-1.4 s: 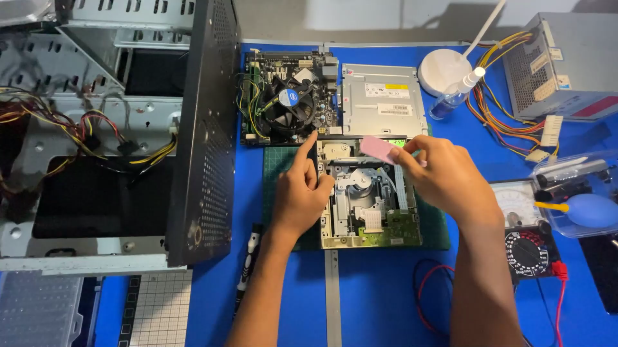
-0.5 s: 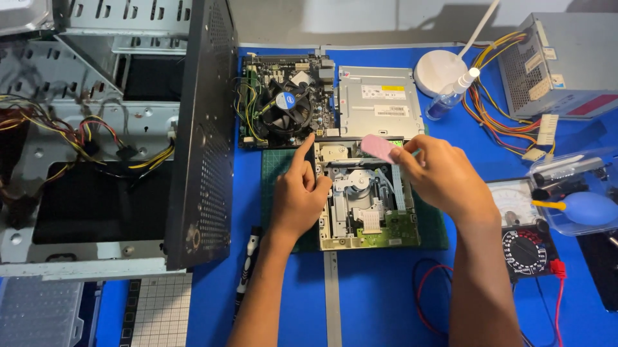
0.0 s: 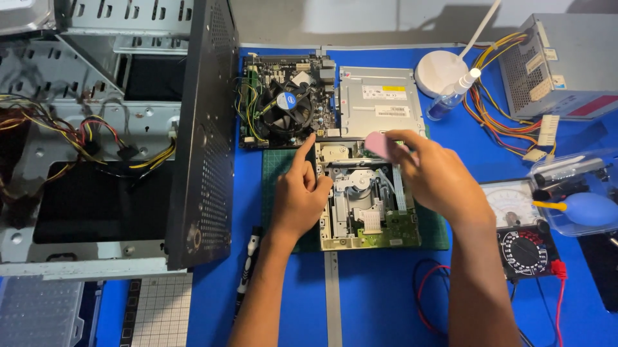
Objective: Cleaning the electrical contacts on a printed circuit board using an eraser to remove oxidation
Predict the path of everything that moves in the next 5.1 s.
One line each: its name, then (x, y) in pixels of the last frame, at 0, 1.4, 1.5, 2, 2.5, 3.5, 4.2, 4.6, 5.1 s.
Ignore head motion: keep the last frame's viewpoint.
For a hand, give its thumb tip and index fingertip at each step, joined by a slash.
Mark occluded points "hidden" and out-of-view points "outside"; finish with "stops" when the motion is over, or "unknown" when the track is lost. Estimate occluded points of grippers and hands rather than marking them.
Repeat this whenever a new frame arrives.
pink eraser-like cleaning tool: (385, 147) (388, 147) (399, 146) (407, 147) (411, 152) (412, 155) (405, 149) (397, 146) (386, 146)
right hand: (400, 153)/(385, 140) (389, 154)/(384, 133) (402, 153)/(397, 135) (407, 154)/(407, 137) (409, 159)/(409, 145) (413, 165)/(413, 150) (401, 156)/(404, 140) (397, 154)/(398, 138) (384, 153)/(384, 135)

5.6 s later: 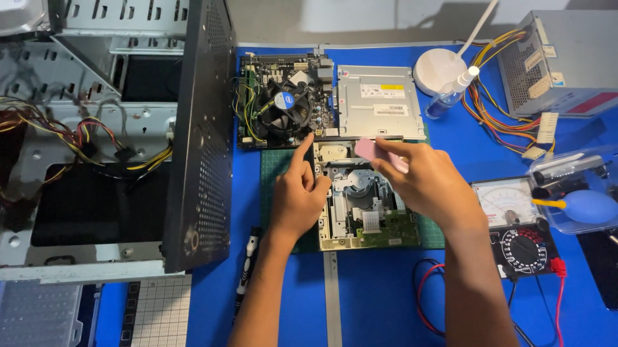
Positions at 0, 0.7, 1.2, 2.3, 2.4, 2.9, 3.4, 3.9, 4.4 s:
pink eraser-like cleaning tool: (377, 153) (399, 147) (404, 147) (396, 146) (399, 143) (389, 147) (404, 152) (407, 150) (385, 155)
right hand: (375, 161)/(374, 141) (397, 156)/(397, 136) (402, 154)/(407, 139) (396, 155)/(395, 137) (401, 152)/(400, 131) (388, 154)/(388, 135) (402, 160)/(402, 143) (400, 157)/(405, 143) (385, 159)/(381, 141)

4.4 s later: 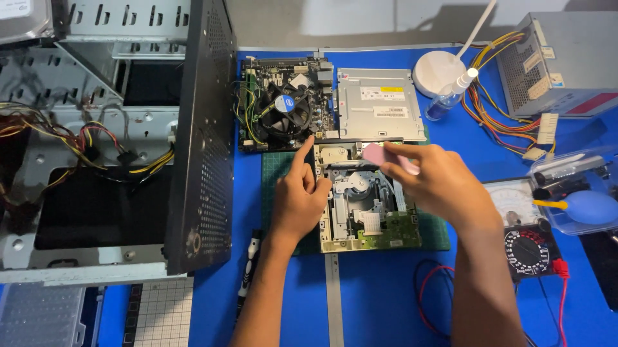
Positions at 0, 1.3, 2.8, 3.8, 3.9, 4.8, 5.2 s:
pink eraser-like cleaning tool: (385, 157) (385, 147) (401, 146) (385, 147) (385, 147) (396, 151) (390, 153)
right hand: (385, 161)/(381, 143) (385, 155)/(385, 134) (398, 153)/(400, 135) (385, 156)/(383, 136) (384, 157)/(382, 137) (395, 158)/(394, 140) (387, 160)/(387, 140)

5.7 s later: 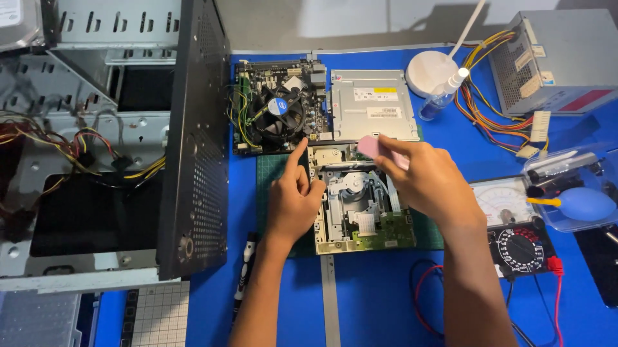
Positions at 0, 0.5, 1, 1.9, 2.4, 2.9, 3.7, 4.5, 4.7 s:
pink eraser-like cleaning tool: (380, 150) (377, 148) (381, 154) (398, 157) (389, 150) (386, 148) (377, 155) (368, 155) (373, 149)
right hand: (378, 159)/(378, 139) (375, 157)/(375, 136) (376, 159)/(377, 140) (396, 163)/(395, 145) (387, 158)/(388, 139) (385, 157)/(386, 138) (373, 163)/(374, 144) (369, 164)/(362, 142) (374, 158)/(371, 136)

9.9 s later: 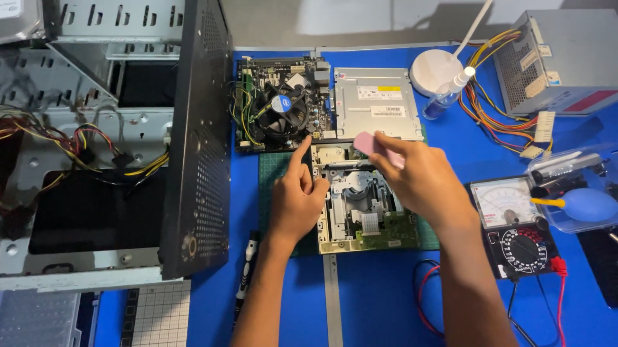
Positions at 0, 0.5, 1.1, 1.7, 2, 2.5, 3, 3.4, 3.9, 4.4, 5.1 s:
pink eraser-like cleaning tool: (377, 148) (387, 146) (390, 147) (394, 147) (399, 147) (407, 151) (410, 154) (410, 150) (412, 151) (404, 150) (382, 155)
right hand: (373, 154)/(374, 136) (386, 154)/(387, 134) (388, 153)/(389, 135) (391, 154)/(393, 136) (396, 155)/(398, 139) (403, 159)/(402, 147) (409, 163)/(406, 149) (407, 158)/(407, 143) (408, 160)/(411, 146) (399, 159)/(402, 144) (377, 158)/(377, 140)

